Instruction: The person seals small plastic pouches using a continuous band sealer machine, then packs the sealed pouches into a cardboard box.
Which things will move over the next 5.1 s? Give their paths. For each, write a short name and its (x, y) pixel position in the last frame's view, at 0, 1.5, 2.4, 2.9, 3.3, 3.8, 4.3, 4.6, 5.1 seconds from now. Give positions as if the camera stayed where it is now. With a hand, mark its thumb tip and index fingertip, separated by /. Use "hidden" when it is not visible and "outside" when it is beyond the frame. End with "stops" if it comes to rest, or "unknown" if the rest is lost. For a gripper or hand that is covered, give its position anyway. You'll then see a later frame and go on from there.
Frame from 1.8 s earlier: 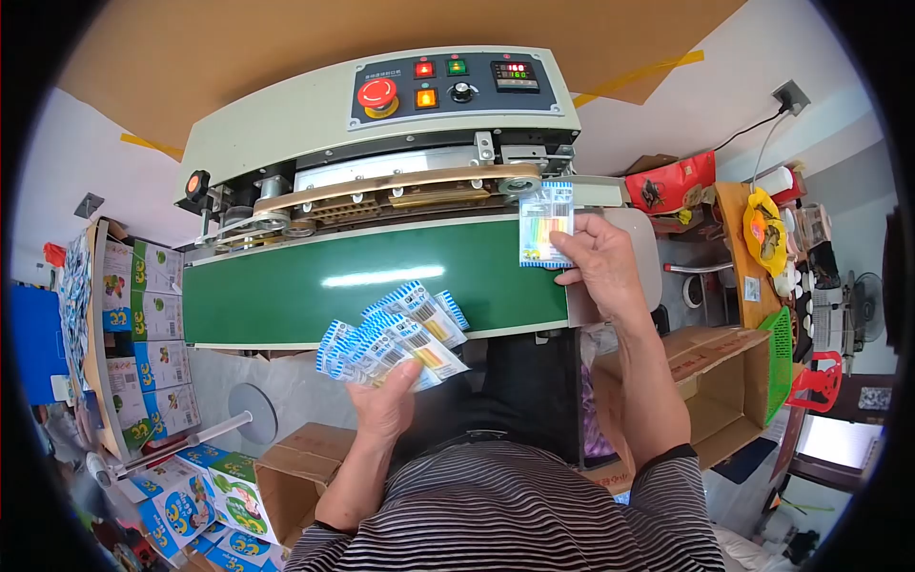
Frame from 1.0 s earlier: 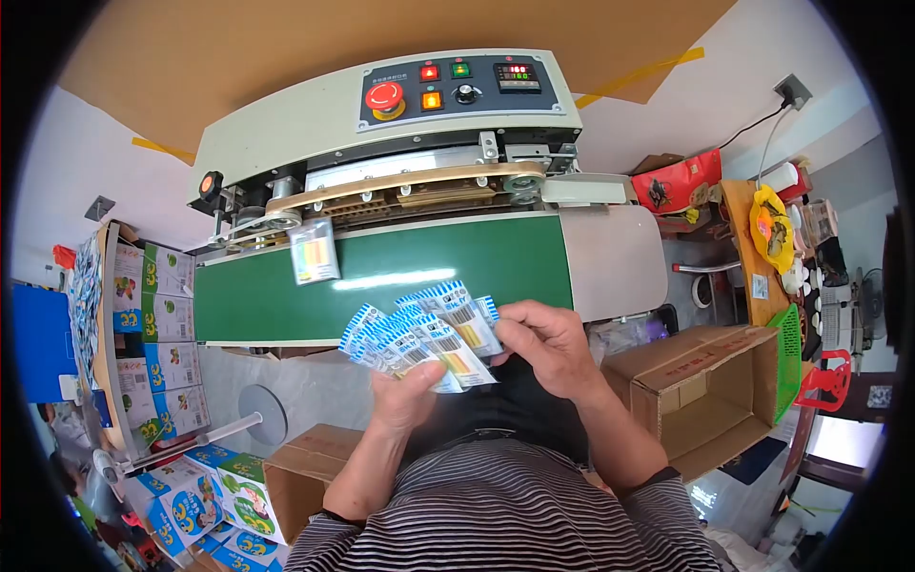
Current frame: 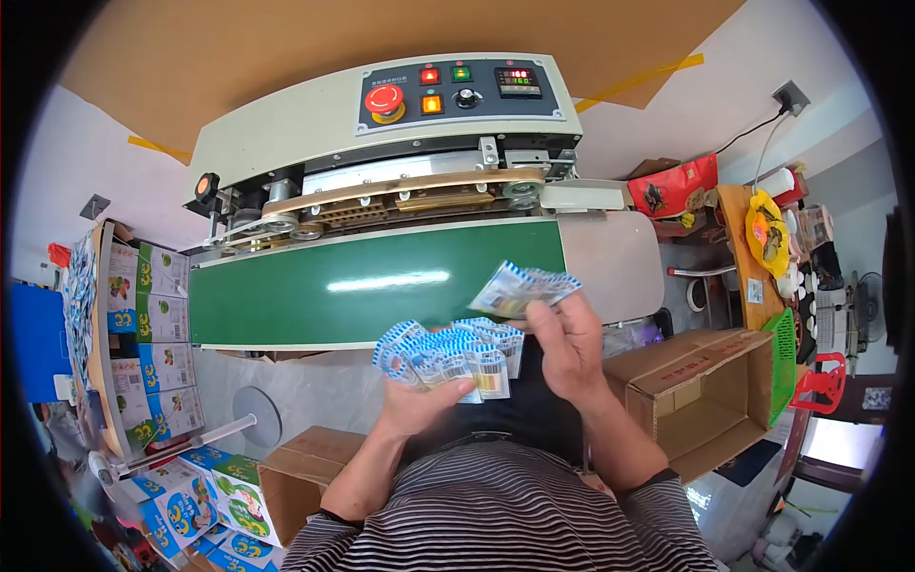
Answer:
fanned bunch of blue-edged pouches: (446, 357) (226, 427) (217, 479) (305, 438) (362, 409) (394, 375) (402, 352) (422, 351) (426, 321)
small blue-edged plastic pouch: (522, 290) (263, 336) (191, 393) (286, 413) (496, 319) (565, 229) (465, 236) stops
small blue-edged plastic pouch: hidden hidden hidden hidden hidden hidden hidden (472, 305) (565, 237)
left hand: (470, 383)/(454, 332) (233, 432)/(223, 414) (224, 486)/(215, 455) (326, 455)/(306, 418) (387, 437)/(369, 387) (419, 400)/(394, 353) (419, 379)/(398, 335) (454, 370)/(440, 326) (450, 335)/(431, 300)
right hand: (531, 312)/(517, 285) (300, 371)/(258, 351) (170, 378)/(175, 374) (288, 421)/(282, 409) (504, 334)/(492, 310) (575, 226)/(559, 230) (529, 246)/(525, 242) (501, 330)/(483, 314) (582, 238)/(568, 243)

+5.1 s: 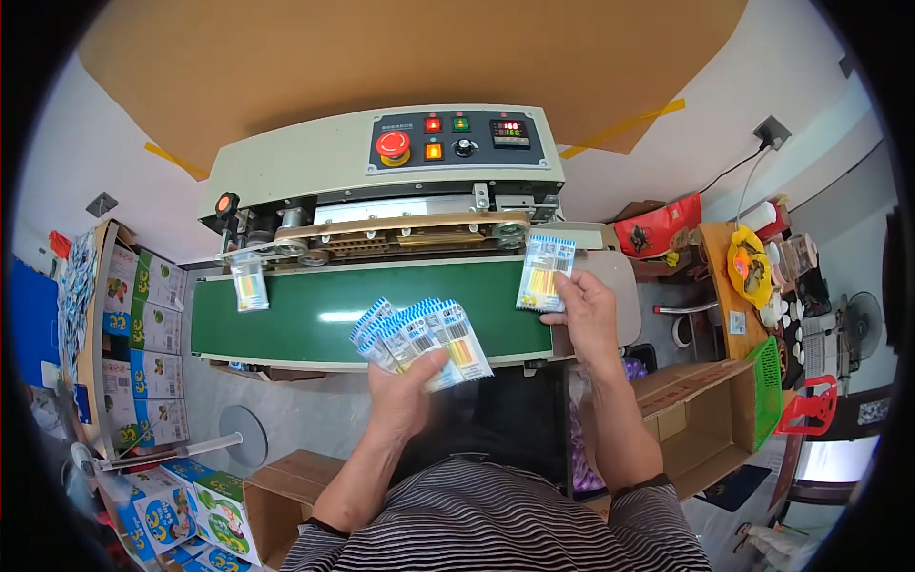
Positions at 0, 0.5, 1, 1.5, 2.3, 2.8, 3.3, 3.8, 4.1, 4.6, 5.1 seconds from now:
fanned bunch of blue-edged pouches: (420, 342) (410, 339) (324, 396) (211, 451) (272, 412) (386, 385) (391, 366) (375, 366) (375, 368) (401, 337) (410, 331)
small blue-edged plastic pouch: (546, 273) (498, 275) (344, 292) (181, 337) (299, 381) (554, 274) (479, 271) (315, 285) (315, 285) hidden hidden
small blue-edged plastic pouch: hidden hidden hidden hidden hidden hidden hidden (427, 357) (444, 355) (555, 278) (481, 269)
left hand: (441, 354)/(426, 324) (421, 346)/(410, 318) (337, 406)/(319, 377) (213, 451)/(207, 441) (271, 421)/(271, 390) (387, 390)/(389, 363) (397, 378)/(393, 350) (411, 384)/(399, 348) (417, 381)/(401, 347) (425, 352)/(419, 324) (429, 347)/(424, 314)
right hand: (561, 274)/(549, 279) (546, 268)/(536, 275) (387, 294)/(414, 279) (198, 352)/(202, 346) (311, 400)/(305, 372) (558, 274)/(550, 270) (495, 266)/(493, 267) (451, 362)/(447, 356) (464, 362)/(459, 355) (561, 285)/(557, 283) (522, 271)/(524, 267)

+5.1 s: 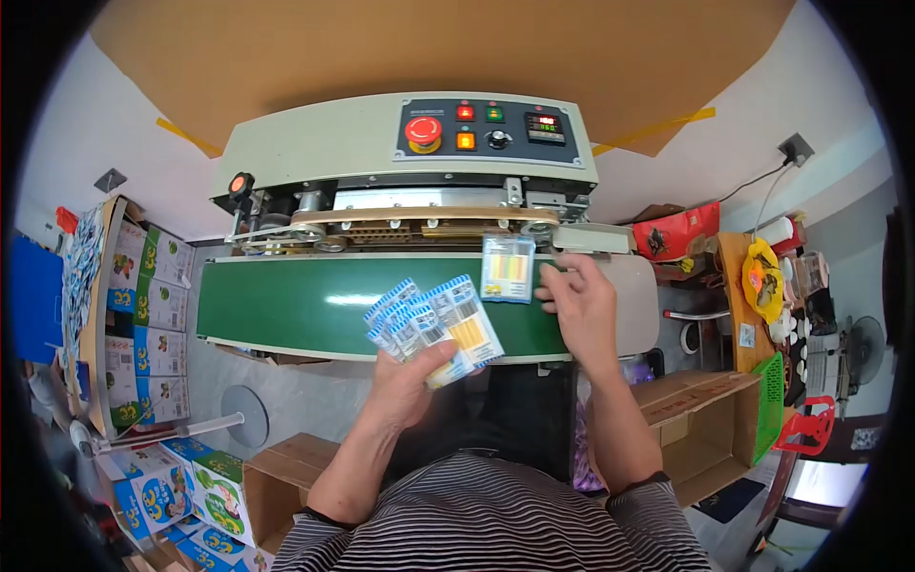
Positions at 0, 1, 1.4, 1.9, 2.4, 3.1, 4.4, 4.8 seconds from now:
fanned bunch of blue-edged pouches: (433, 329) (425, 350) (426, 343) (442, 314) (450, 303) (475, 301) (469, 292) (470, 290)
small blue-edged plastic pouch: (465, 323) (498, 339) (497, 333) (580, 289) (527, 266) (318, 266) hidden hidden
small blue-edged plastic pouch: hidden hidden hidden (475, 306) (484, 300) (572, 268) (255, 261) hidden
small blue-edged plastic pouch: hidden hidden hidden hidden hidden (489, 308) (564, 264) (457, 253)
small blue-edged plastic pouch: hidden hidden hidden hidden hidden hidden (503, 294) (535, 296)
left hand: (452, 347)/(448, 311) (470, 367)/(462, 334) (462, 355)/(455, 327) (461, 329)/(454, 304) (469, 316)/(466, 295) (500, 308)/(502, 290) (496, 303)/(493, 286) (515, 311)/(510, 292)
right hand: (551, 272)/(551, 268) (506, 353)/(506, 337) (515, 348)/(510, 333) (597, 295)/(593, 293) (568, 265)/(567, 259) (583, 270)/(573, 276) (572, 271)/(573, 270) (547, 309)/(541, 293)

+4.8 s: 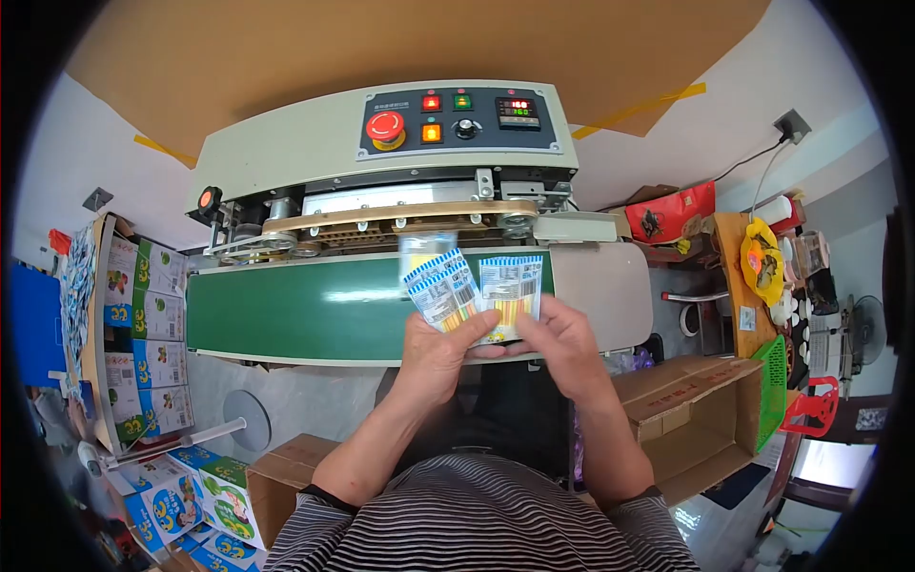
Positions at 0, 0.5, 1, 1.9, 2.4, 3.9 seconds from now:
fanned bunch of blue-edged pouches: (443, 292) (466, 299) (458, 299) hidden hidden hidden
small blue-edged plastic pouch: (510, 296) (549, 259) (435, 252) (435, 252) hidden hidden
small blue-edged plastic pouch: (449, 300) (469, 304) (477, 306) (523, 257) (363, 270) hidden
small blue-edged plastic pouch: hidden hidden (439, 291) (455, 300) (525, 297) hidden
left hand: (490, 313)/(487, 291) (481, 311)/(491, 295) (478, 315)/(485, 303) (481, 329)/(478, 303) (520, 350)/(508, 306) (560, 424)/(556, 409)
right hand: (526, 308)/(520, 291) (552, 267)/(545, 264) (545, 290)/(543, 279) (532, 267)/(528, 268) (543, 301)/(524, 300) (624, 417)/(625, 413)

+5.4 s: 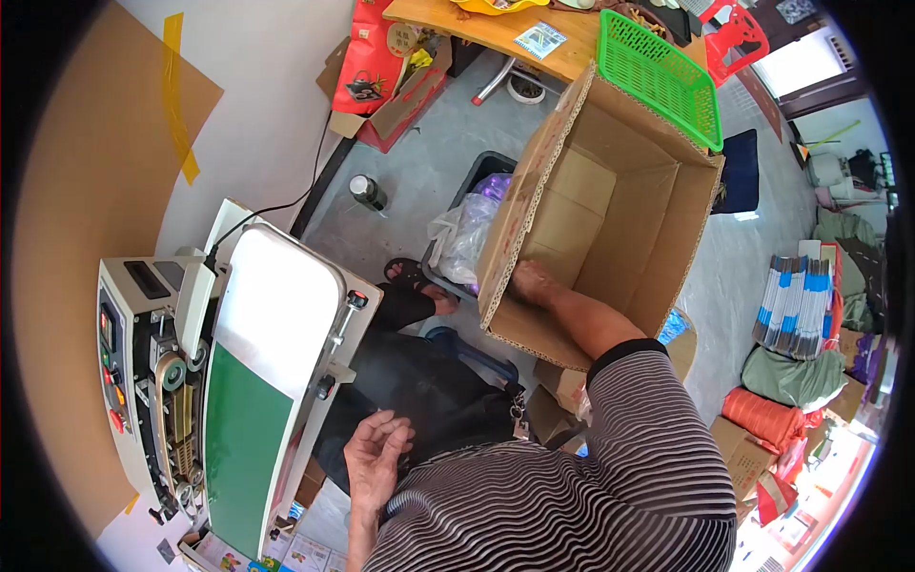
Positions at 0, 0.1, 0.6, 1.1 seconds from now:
handful of blue-edged pouches: hidden hidden (540, 277) (592, 345)
right hand: (515, 281)/(517, 279) (517, 280)/(517, 277) (546, 278)/(539, 268) (579, 379)/(563, 335)

